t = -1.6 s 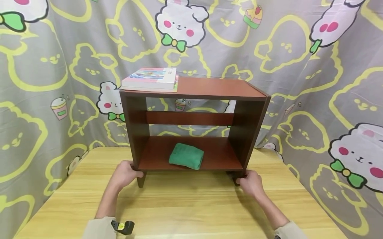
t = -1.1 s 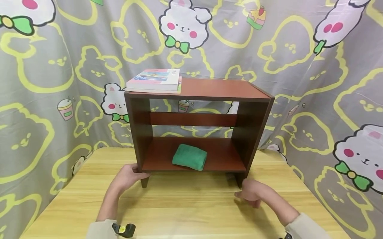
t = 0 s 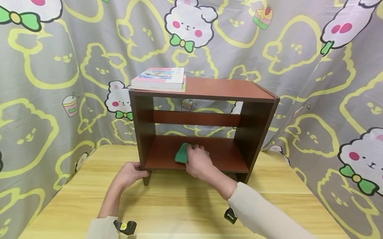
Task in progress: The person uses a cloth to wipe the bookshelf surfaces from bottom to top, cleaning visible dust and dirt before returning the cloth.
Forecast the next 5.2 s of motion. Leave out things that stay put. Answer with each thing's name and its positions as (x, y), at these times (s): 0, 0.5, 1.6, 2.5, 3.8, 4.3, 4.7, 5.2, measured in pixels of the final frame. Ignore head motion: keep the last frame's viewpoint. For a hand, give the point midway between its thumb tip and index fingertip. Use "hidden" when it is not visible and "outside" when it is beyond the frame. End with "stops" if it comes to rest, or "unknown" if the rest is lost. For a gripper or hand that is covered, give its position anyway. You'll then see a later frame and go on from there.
green cloth: (188, 153) (164, 149) (150, 147) (144, 109) (147, 136) (150, 146) (149, 148) (147, 138)
right hand: (188, 156) (167, 152) (151, 148) (141, 111) (149, 137) (148, 151) (144, 157) (143, 143)

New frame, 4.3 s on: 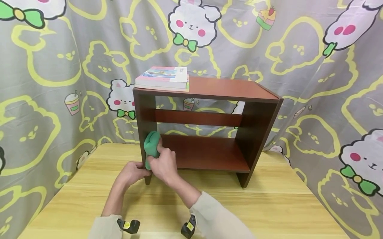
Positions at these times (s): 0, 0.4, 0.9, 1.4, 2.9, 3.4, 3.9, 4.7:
green cloth: (152, 145) (151, 147) (149, 137) (145, 111) (152, 145) (151, 147) (148, 126) (145, 107)
right hand: (151, 151) (147, 156) (146, 142) (143, 115) (149, 150) (146, 153) (145, 133) (143, 112)

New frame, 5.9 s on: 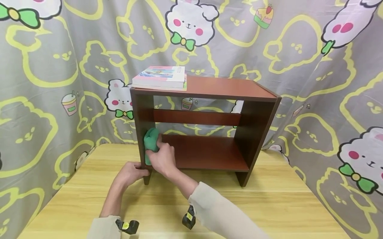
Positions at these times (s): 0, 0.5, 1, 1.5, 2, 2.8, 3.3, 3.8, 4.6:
green cloth: (151, 142) (150, 146) (149, 146) (145, 116) (143, 109) (150, 145) (157, 147) (173, 157) (175, 154)
right hand: (149, 145) (146, 154) (145, 148) (141, 120) (141, 111) (147, 154) (162, 150) (178, 159) (181, 158)

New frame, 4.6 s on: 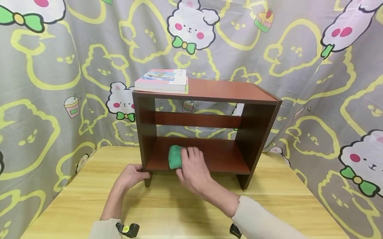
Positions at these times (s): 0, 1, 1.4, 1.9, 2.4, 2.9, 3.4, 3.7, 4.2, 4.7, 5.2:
green cloth: (177, 157) (198, 84) (201, 83) (251, 88) (237, 86) (200, 81) (221, 85) (250, 87) (233, 83) (199, 81) (218, 85)
right hand: (182, 160) (197, 83) (194, 84) (249, 86) (232, 81) (191, 82) (217, 85) (247, 85) (224, 82) (189, 84) (215, 85)

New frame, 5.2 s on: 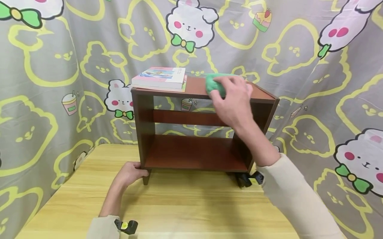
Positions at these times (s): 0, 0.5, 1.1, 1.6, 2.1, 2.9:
green cloth: (217, 84) (247, 85) (209, 80) (202, 82) (217, 87) (297, 78)
right hand: (214, 83) (246, 83) (198, 82) (192, 84) (218, 91) (302, 74)

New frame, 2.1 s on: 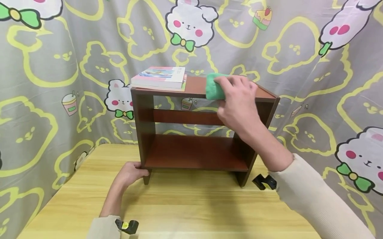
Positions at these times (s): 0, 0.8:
green cloth: (217, 86) (298, 76)
right hand: (218, 91) (303, 72)

